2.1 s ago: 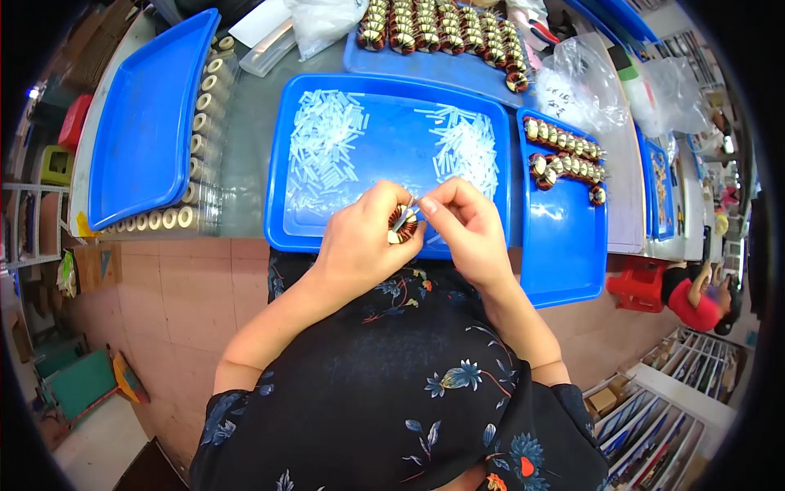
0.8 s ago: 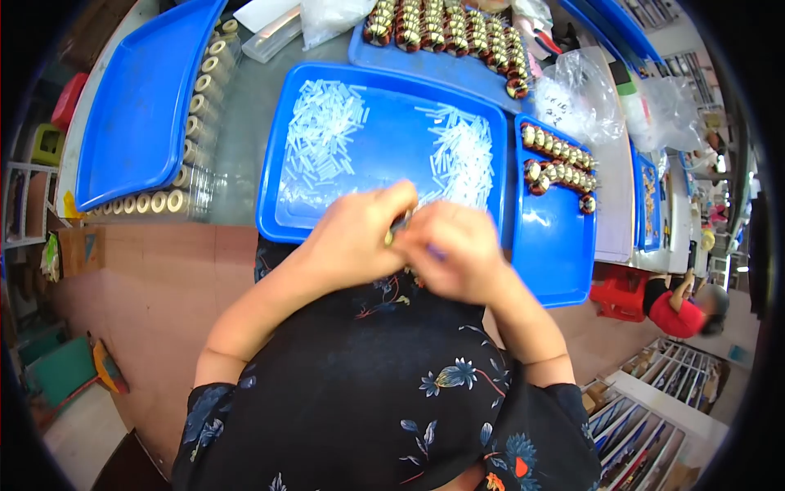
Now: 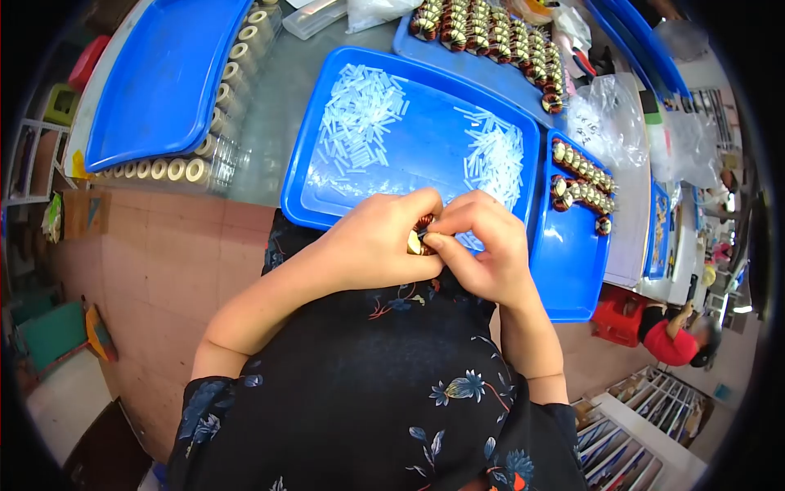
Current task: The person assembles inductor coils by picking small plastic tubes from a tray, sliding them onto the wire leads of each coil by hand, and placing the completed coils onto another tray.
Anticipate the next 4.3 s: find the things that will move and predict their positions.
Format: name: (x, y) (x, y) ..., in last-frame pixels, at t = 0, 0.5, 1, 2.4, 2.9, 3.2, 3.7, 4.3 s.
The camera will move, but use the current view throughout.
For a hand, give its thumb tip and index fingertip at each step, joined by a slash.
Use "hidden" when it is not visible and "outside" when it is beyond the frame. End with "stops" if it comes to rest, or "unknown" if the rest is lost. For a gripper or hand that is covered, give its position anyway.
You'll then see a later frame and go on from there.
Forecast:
copper-wound toroidal inductor coil: (420, 236) (383, 239) (351, 211) (360, 202) (368, 211) (387, 217) (398, 223) (398, 222)
small translucent plastic tube: (423, 234) (395, 231) (369, 190) hidden hidden hidden hidden hidden
small translucent plastic tube: hidden hidden hidden hidden (418, 171) (431, 163) (413, 189) (411, 188)
left hand: (437, 259)/(425, 228) (396, 254)/(401, 223) (361, 215)/(358, 197) (353, 172)/(373, 188) (363, 184)/(383, 195) (386, 191)/(403, 200) (397, 198)/(412, 210) (400, 198)/(411, 210)
right hand: (431, 243)/(436, 228) (388, 161)/(388, 150) (393, 165)/(393, 152) (425, 167)/(425, 155) (423, 174)/(422, 162) (437, 159)/(429, 143) (422, 181)/(417, 165) (420, 186)/(419, 175)

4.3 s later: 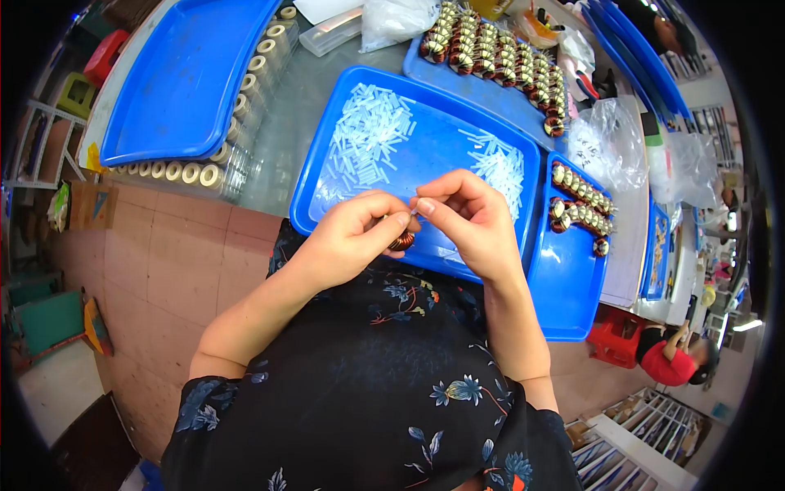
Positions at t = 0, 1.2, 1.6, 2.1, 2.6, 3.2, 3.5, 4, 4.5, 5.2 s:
copper-wound toroidal inductor coil: (400, 237) (406, 229) (413, 230) (413, 230) (410, 231) (441, 228) (439, 232) stops
small translucent plastic tube: (413, 206) (413, 224) (418, 225) (417, 229) (414, 233) hidden hidden hidden hidden hidden
left hand: (403, 215)/(413, 226) (417, 245)/(430, 198) (423, 238)/(420, 211) (422, 246)/(423, 219) (430, 248)/(425, 213) (424, 246)/(444, 211) (426, 254)/(441, 213) (420, 254)/(436, 211) (423, 250)/(437, 212) (424, 238)/(434, 208)
right hand: (422, 204)/(422, 194) (427, 232)/(429, 221) (435, 229)/(434, 219) (431, 247)/(427, 246) (425, 245)/(430, 226) (445, 250)/(450, 206) (442, 259)/(449, 212) (438, 265)/(447, 210) (436, 258)/(448, 213) (437, 244)/(445, 212)

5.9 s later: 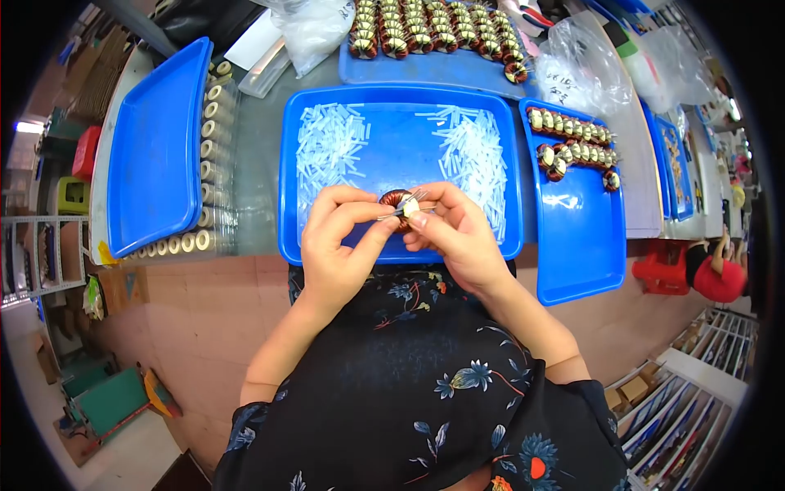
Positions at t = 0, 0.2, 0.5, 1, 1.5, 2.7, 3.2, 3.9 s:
copper-wound toroidal inductor coil: (399, 209) (401, 205) (423, 220) (419, 245) (419, 227) (396, 239) (408, 233) (394, 239)
left hand: (386, 217)/(384, 206) (388, 212)/(383, 203) (403, 228)/(406, 216) (400, 224)/(392, 212) (394, 203)/(381, 177) (424, 250)/(400, 208) (407, 245)/(397, 225) (414, 256)/(402, 233)
right hand: (415, 213)/(408, 193) (414, 205)/(398, 187) (440, 190)/(396, 212) (412, 204)/(402, 243) (447, 178)/(387, 216) (414, 237)/(419, 222) (413, 247)/(428, 236) (419, 241)/(420, 231)

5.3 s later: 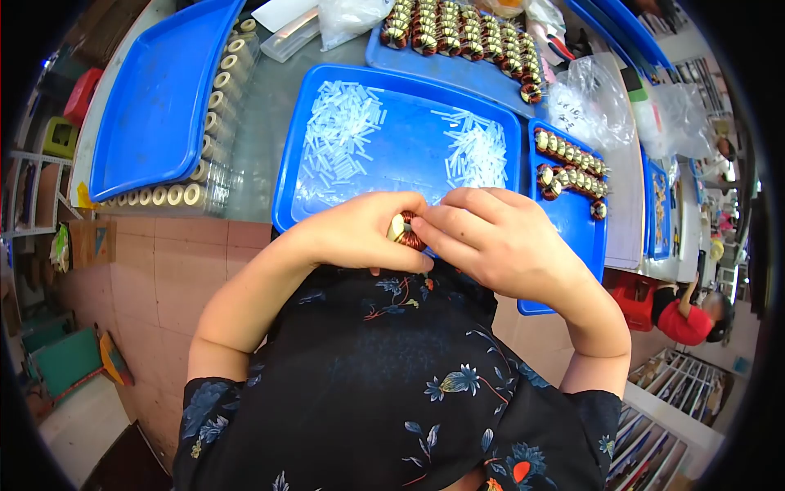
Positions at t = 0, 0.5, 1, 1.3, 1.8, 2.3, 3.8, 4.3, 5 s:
copper-wound toroidal inductor coil: (407, 231) (412, 237) (412, 232) (413, 239) (412, 249) (412, 257) (418, 211) (422, 233) (417, 231)
small translucent plastic tube: hidden hidden hidden hidden hidden hidden (474, 170) (450, 197) (442, 203)
left hand: (423, 267)/(421, 236) (414, 267)/(423, 242) (420, 268)/(432, 244) (422, 275)/(433, 254) (415, 286)/(429, 270) (421, 290)/(421, 259) (419, 200)/(430, 196) (428, 214)/(437, 218) (427, 212)/(434, 219)
right hand: (454, 258)/(433, 225) (451, 263)/(443, 245) (459, 242)/(438, 225) (447, 252)/(433, 234) (454, 272)/(439, 247) (476, 236)/(470, 217) (475, 178)/(467, 158) (458, 192)/(456, 178) (454, 196)/(451, 185)

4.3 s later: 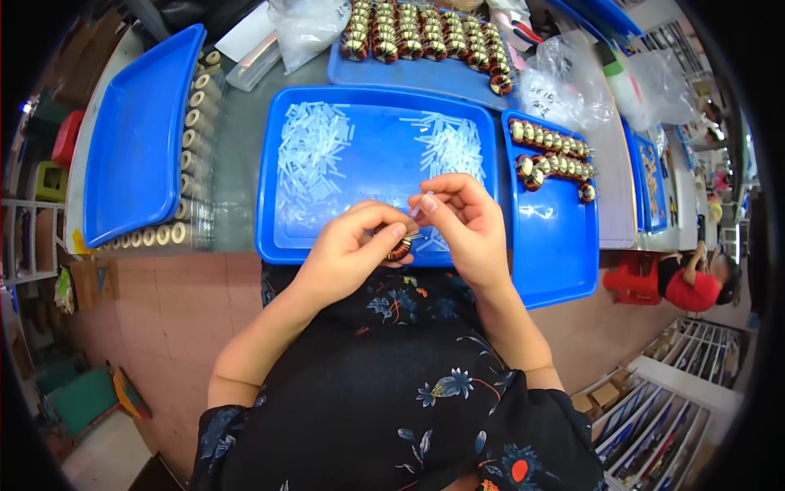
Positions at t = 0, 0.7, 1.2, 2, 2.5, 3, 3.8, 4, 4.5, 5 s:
copper-wound toroidal inductor coil: (397, 245) (392, 245) (383, 236) (383, 246) (379, 241) (378, 254) (381, 202) (387, 203) (392, 208) (393, 213)
small translucent plastic tube: (420, 206) (414, 213) (407, 212) (395, 242) (394, 242) (390, 250) hidden hidden hidden hidden
left hand: (400, 226)/(411, 229) (399, 225)/(408, 230) (393, 221)/(400, 228) (396, 256)/(406, 197) (407, 250)/(390, 221) (400, 273)/(391, 242) (385, 217)/(386, 182) (388, 219)/(390, 188) (390, 230)/(388, 199) (387, 236)/(388, 212)
right hand: (426, 200)/(424, 186) (424, 204)/(420, 193) (418, 209)/(420, 192) (413, 238)/(407, 227) (411, 238)/(407, 219) (409, 246)/(398, 223) (402, 217)/(393, 177) (404, 221)/(398, 180) (405, 230)/(399, 189) (405, 239)/(399, 197)

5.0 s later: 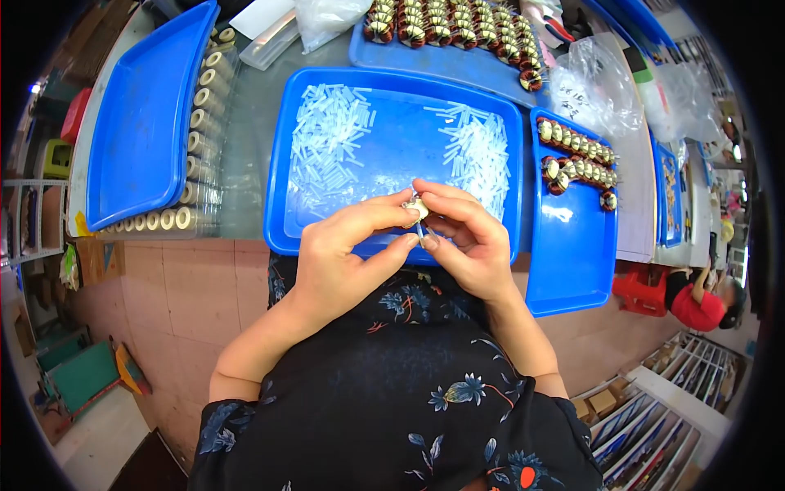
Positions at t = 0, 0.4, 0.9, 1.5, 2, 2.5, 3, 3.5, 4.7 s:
copper-wound toroidal inductor coil: (415, 211) (415, 211) (414, 209) (406, 195) (407, 199) (414, 205) (404, 219) (389, 206) (390, 262)
left hand: (407, 236)/(410, 211) (402, 233)/(406, 210) (404, 228)/(406, 206) (379, 176)/(389, 167) (387, 187)/(394, 180) (399, 197)/(400, 187) (396, 187)/(396, 202) (405, 227)/(404, 185) (413, 274)/(406, 245)
right hand: (425, 239)/(423, 195) (425, 236)/(422, 193) (423, 231)/(422, 193) (427, 206)/(420, 166) (417, 211)/(417, 174) (402, 222)/(411, 182) (395, 237)/(405, 203) (446, 203)/(443, 179) (434, 282)/(427, 268)

